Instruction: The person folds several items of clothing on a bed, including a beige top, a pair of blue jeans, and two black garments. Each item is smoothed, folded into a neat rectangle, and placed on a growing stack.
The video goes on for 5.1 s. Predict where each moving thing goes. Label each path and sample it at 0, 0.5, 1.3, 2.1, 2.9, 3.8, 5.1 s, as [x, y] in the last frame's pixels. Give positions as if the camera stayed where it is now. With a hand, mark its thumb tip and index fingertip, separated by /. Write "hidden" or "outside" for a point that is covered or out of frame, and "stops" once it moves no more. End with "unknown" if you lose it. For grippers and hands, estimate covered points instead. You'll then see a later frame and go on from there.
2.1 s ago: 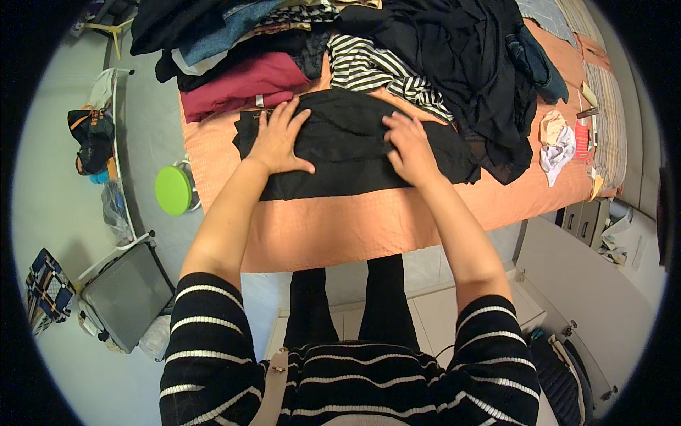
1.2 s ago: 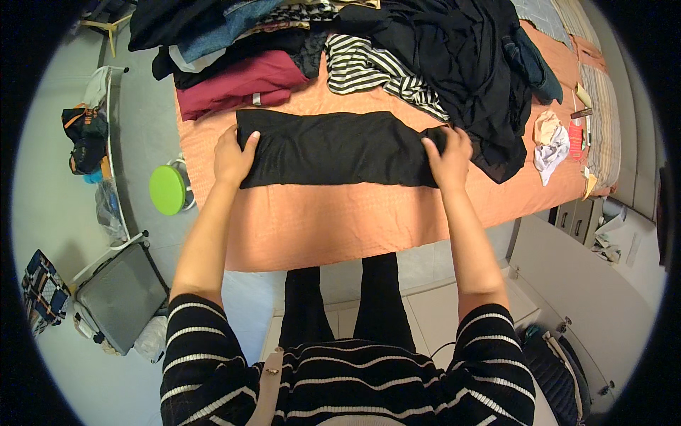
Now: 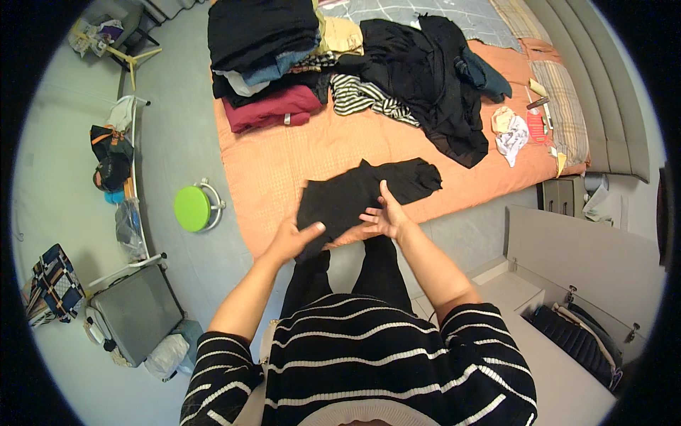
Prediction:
black top with sequin embroidery: [356, 194] [294, 207] [347, 185] [349, 184] [398, 122] [416, 148] [365, 284]
left hand: [319, 228]/[318, 213] [241, 261]/[241, 219] [261, 217]/[255, 214] [296, 153]/[301, 149] [267, 60]/[269, 68] outside [118, 53]/[202, 56]
right hand: [384, 181]/[375, 197] [389, 173]/[382, 165] [387, 215]/[386, 212] [427, 197]/[424, 190] [603, 116]/[576, 122] [618, 149]/[615, 139] [625, 220]/[587, 215]

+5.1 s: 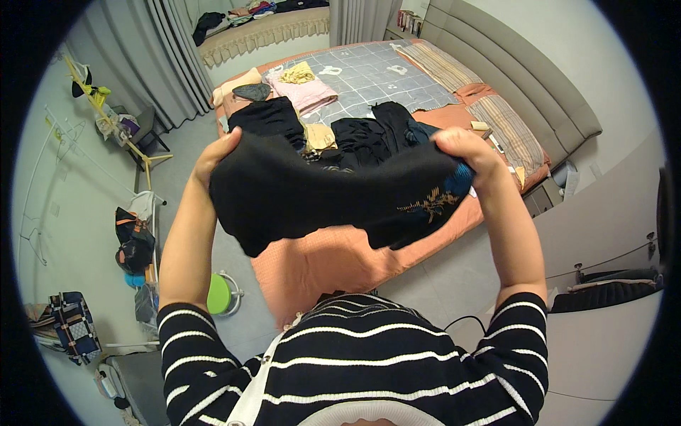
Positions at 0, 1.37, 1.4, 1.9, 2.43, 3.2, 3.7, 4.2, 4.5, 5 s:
black top with sequin embroidery: [335, 197] [329, 193] [330, 195] [332, 174] [268, 146] [220, 155] [230, 175] [232, 163] [245, 161] [253, 164]
left hand: [247, 123]/[273, 133] [262, 121]/[261, 122] [259, 117]/[258, 117] [323, 133]/[324, 124] [248, 69]/[248, 65] [162, 85]/[168, 75] [156, 95]/[163, 82] [173, 93]/[179, 81] [179, 89]/[186, 78] [196, 90]/[203, 79]
right hand: [431, 126]/[416, 139] [353, 149]/[338, 130] [356, 150]/[340, 131] [360, 144]/[348, 126] [320, 199]/[321, 190] [275, 253]/[272, 243] [339, 237]/[340, 234] [289, 259]/[289, 254] [346, 242]/[344, 233] [322, 211]/[322, 206]

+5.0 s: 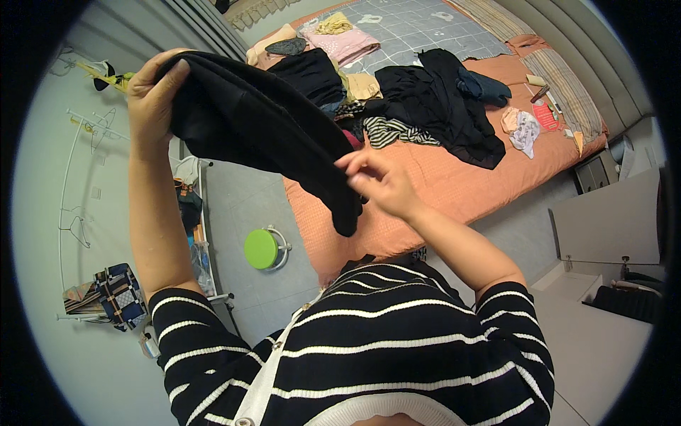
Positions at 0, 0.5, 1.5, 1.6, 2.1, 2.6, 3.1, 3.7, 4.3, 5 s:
black top with sequin embroidery: [266, 128] [275, 135] [292, 134] [297, 123] [254, 128] [236, 132] [267, 132] [369, 105] [419, 107] [376, 205]
left hand: [187, 64]/[194, 50] [204, 77]/[212, 64] [192, 85]/[194, 75] [187, 75]/[191, 63] [183, 47]/[188, 33] [148, 68]/[154, 53] [166, 81]/[169, 73] [285, 70]/[282, 62] [328, 94]/[336, 86] [326, 258]/[325, 258]
right hand: [355, 173]/[355, 167] [333, 204]/[333, 195] [364, 111]/[369, 113] [376, 89]/[377, 93] [316, 213]/[322, 206] [312, 201]/[317, 191] [389, 119]/[389, 115] [480, 100]/[480, 100] [522, 151]/[519, 136] [462, 219]/[463, 218]

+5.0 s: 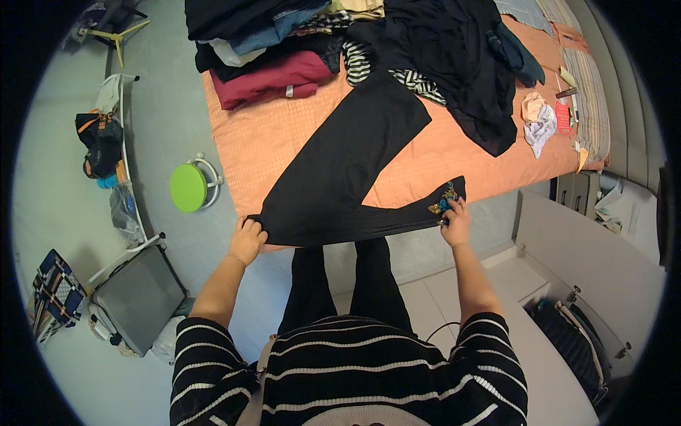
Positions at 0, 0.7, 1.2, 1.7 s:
black top with sequin embroidery: [338, 170] [333, 166] [332, 168] [352, 144]
left hand: [264, 237]/[263, 236] [271, 245]/[271, 245] [263, 245]/[265, 242] [309, 200]/[311, 186]
right hand: [447, 215]/[448, 214] [376, 131]/[374, 118] [369, 131]/[381, 109] [314, 207]/[323, 191]

